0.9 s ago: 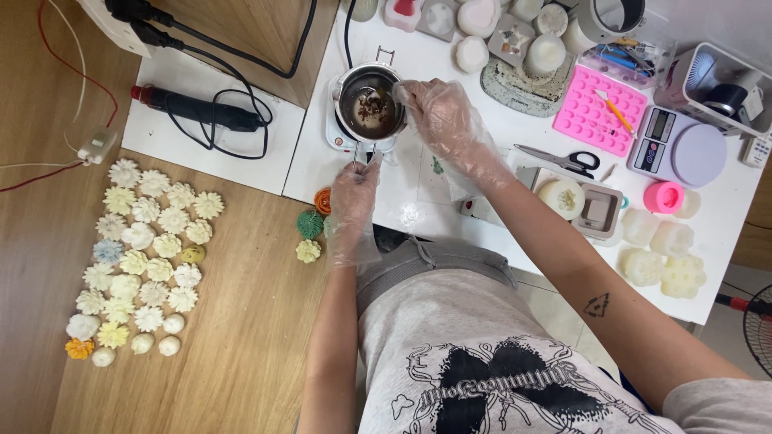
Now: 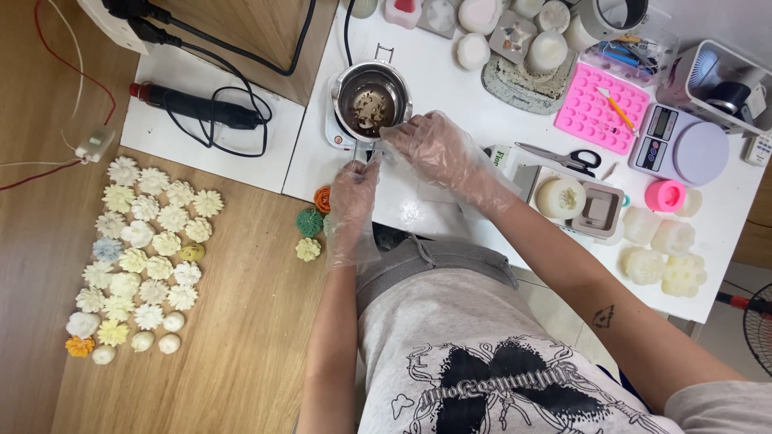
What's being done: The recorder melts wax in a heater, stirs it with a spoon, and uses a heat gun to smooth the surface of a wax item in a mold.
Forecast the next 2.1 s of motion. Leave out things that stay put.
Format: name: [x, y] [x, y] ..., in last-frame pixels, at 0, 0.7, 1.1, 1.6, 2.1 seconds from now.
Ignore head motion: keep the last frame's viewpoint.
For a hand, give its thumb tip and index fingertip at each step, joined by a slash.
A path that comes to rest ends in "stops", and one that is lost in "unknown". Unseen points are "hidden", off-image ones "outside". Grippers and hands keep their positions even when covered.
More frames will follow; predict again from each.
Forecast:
small metal spoon: [380, 125] [364, 118] [379, 92] [385, 103] [386, 122]
right hand: [400, 146]/[386, 132] [387, 147]/[376, 131] [392, 110]/[392, 95] [407, 98]/[401, 97] [401, 131]/[399, 124]

